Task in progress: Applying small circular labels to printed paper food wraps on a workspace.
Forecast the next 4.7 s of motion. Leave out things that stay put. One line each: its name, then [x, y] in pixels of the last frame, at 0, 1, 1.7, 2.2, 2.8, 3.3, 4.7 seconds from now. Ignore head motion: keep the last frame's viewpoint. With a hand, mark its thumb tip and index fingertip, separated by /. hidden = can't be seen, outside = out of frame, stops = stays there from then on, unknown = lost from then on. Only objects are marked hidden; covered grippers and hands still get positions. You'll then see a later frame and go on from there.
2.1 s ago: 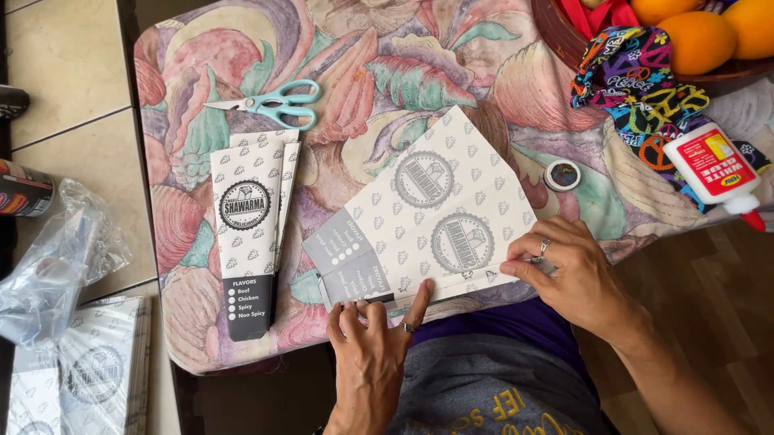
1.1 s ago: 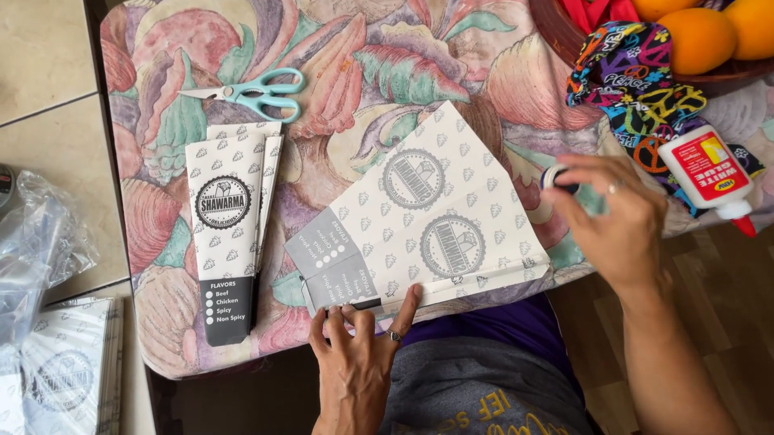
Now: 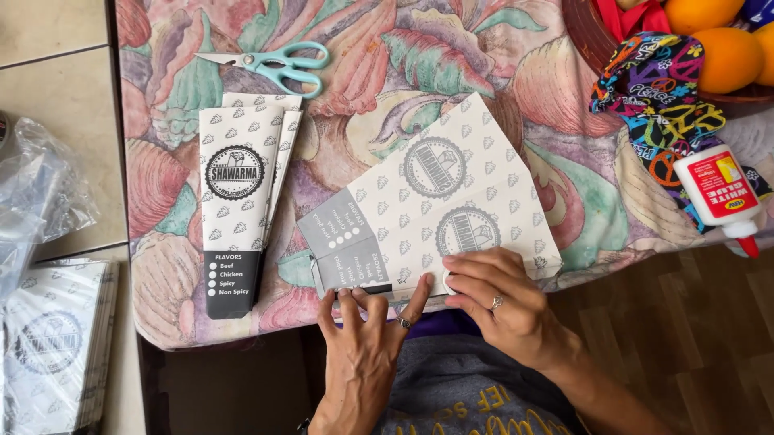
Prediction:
small round white jar with dark top: [451, 282] hidden [369, 288] [306, 288] [282, 268] [277, 260] [277, 260]
printed shawarma paper wrap: [435, 211] [425, 214] [420, 215] [419, 213] [419, 214] [419, 219] [420, 190]
left hand: [376, 307]/[430, 279] [368, 301]/[361, 286] [402, 311]/[371, 285] [327, 298]/[300, 288] [287, 279]/[278, 259] [343, 295]/[346, 304] [428, 298]/[392, 253]
right hand: [443, 295]/[450, 280] [367, 305]/[361, 290] [422, 301]/[422, 280] [435, 288]/[427, 282] [423, 300]/[420, 282] [431, 285]/[417, 282] [416, 270]/[416, 255]

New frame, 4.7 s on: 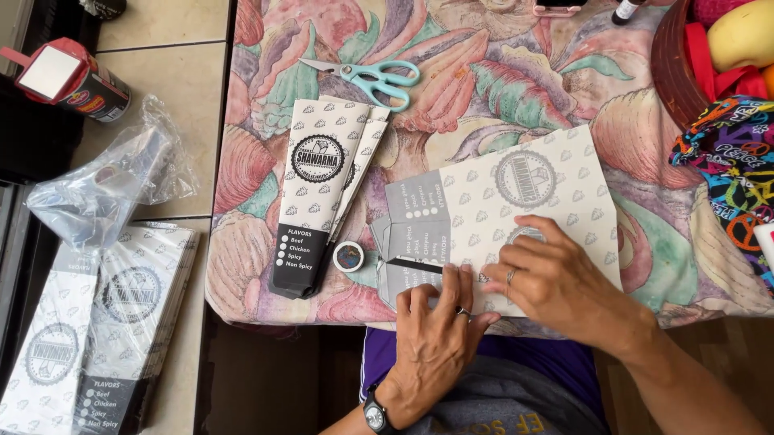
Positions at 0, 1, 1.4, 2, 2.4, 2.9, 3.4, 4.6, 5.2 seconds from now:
small round white jar with dark top: [348, 256] [348, 256] [348, 256] [348, 256] [348, 256] [348, 256] [348, 256] hidden [601, 224]
printed shawarma paper wrap: [502, 211] [504, 250] [511, 251] [524, 249] [523, 249] [508, 250] [501, 255] [476, 260] [491, 252]
left hand: [498, 314]/[465, 266] [493, 318]/[457, 309] [419, 275]/[435, 259] [422, 267]/[440, 262] [424, 264]/[448, 259] [417, 268]/[439, 259] [433, 295]/[471, 264] [450, 303]/[494, 273] [444, 304]/[498, 275]
right hand: [484, 286]/[486, 272] [498, 280]/[493, 276] [499, 270]/[492, 269] [588, 291]/[586, 291] [581, 293]/[584, 289] [574, 290]/[578, 289] [588, 306]/[562, 293] [447, 242]/[428, 229] [610, 237]/[595, 218]

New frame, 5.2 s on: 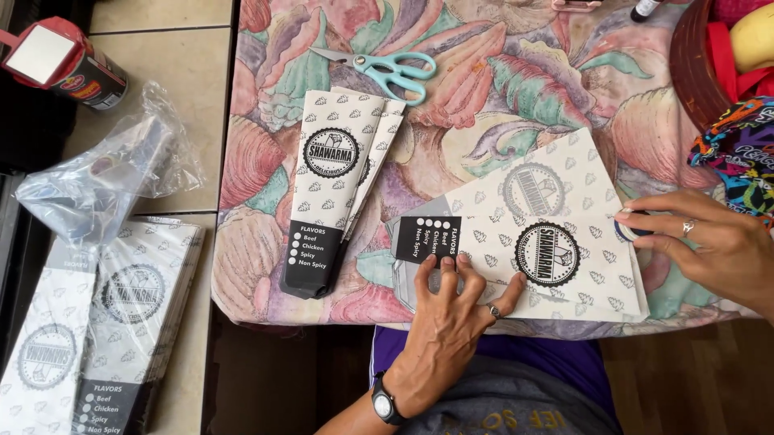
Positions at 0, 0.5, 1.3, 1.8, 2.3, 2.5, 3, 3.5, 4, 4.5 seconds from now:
small round white jar with dark top: [630, 226] [630, 240] [629, 264] [462, 203] [661, 236] stops
printed shawarma paper wrap: [520, 254] [544, 249] [532, 251] [532, 259] [519, 257] [517, 255] [340, 163] [337, 170] stops
printed shawarma paper wrap: [526, 193] [526, 193] [526, 193] [526, 193] [526, 193] [526, 193] [526, 193] [521, 241] stops
left hand: [465, 305]/[523, 277] [475, 296]/[521, 280] [469, 294]/[526, 277] [516, 330]/[520, 274] [491, 284]/[524, 270] [487, 282]/[520, 265] [341, 188]/[302, 181] [460, 210]/[460, 215] [484, 226]/[486, 232] [430, 317]/[403, 242]
right hand: [636, 238]/[622, 219] [448, 226]/[407, 234] [611, 287]/[600, 264] [464, 232]/[445, 234] [649, 236]/[662, 222] [643, 237]/[656, 223] [666, 236]/[680, 227] [568, 324]/[574, 306] [569, 319]/[571, 305] [607, 323]/[636, 279]

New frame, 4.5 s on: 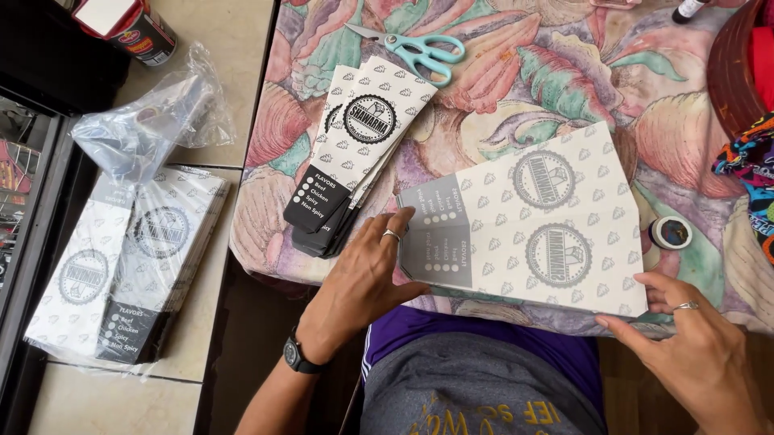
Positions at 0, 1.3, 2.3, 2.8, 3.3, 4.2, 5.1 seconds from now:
left hand: [429, 287]/[411, 210] [432, 287]/[417, 251] [441, 285]/[422, 248] [448, 280]/[440, 269] [449, 266]/[442, 268] [428, 266]/[419, 272] [423, 258]/[408, 257]
right hand: [607, 319]/[642, 277] [544, 291]/[543, 281] [547, 281]/[547, 279] [548, 279]/[549, 281] [527, 287]/[530, 276] [481, 273]/[484, 279] [482, 269]/[482, 271]

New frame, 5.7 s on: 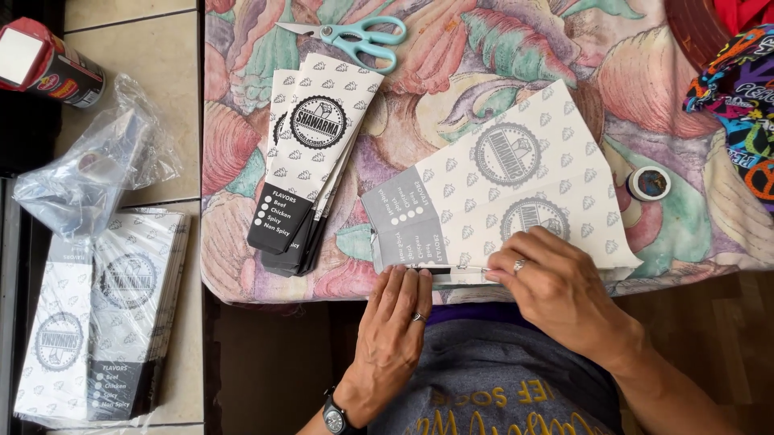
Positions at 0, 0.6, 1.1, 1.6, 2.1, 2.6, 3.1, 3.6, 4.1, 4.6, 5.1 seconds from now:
small round white jar with dark top: [649, 182] [649, 182] [649, 182] [649, 182] [649, 182] [649, 182] [529, 283] [619, 371] hidden hidden hidden
printed shawarma paper wrap: [496, 197] [494, 201] [499, 200] [497, 198] [495, 197] [499, 199] [500, 198] [496, 198] [516, 215] [496, 196] [503, 201]
left hand: [407, 306]/[426, 271] [415, 303]/[468, 269] [427, 289]/[507, 269] [432, 288]/[516, 265] [430, 284]/[521, 266] [421, 285]/[518, 269] [438, 288]/[516, 269] [430, 289]/[516, 271] [474, 290]/[527, 279] [480, 288]/[506, 263] [425, 281]/[515, 266]
right hand: [490, 262]/[501, 273] [497, 263]/[504, 263] [539, 265]/[548, 263] [566, 265]/[572, 264] [558, 260]/[569, 260] [660, 220]/[654, 210] [520, 294]/[530, 284] [649, 243]/[648, 247] [565, 342]/[568, 335] [540, 335]/[530, 331] [527, 282]/[522, 277]

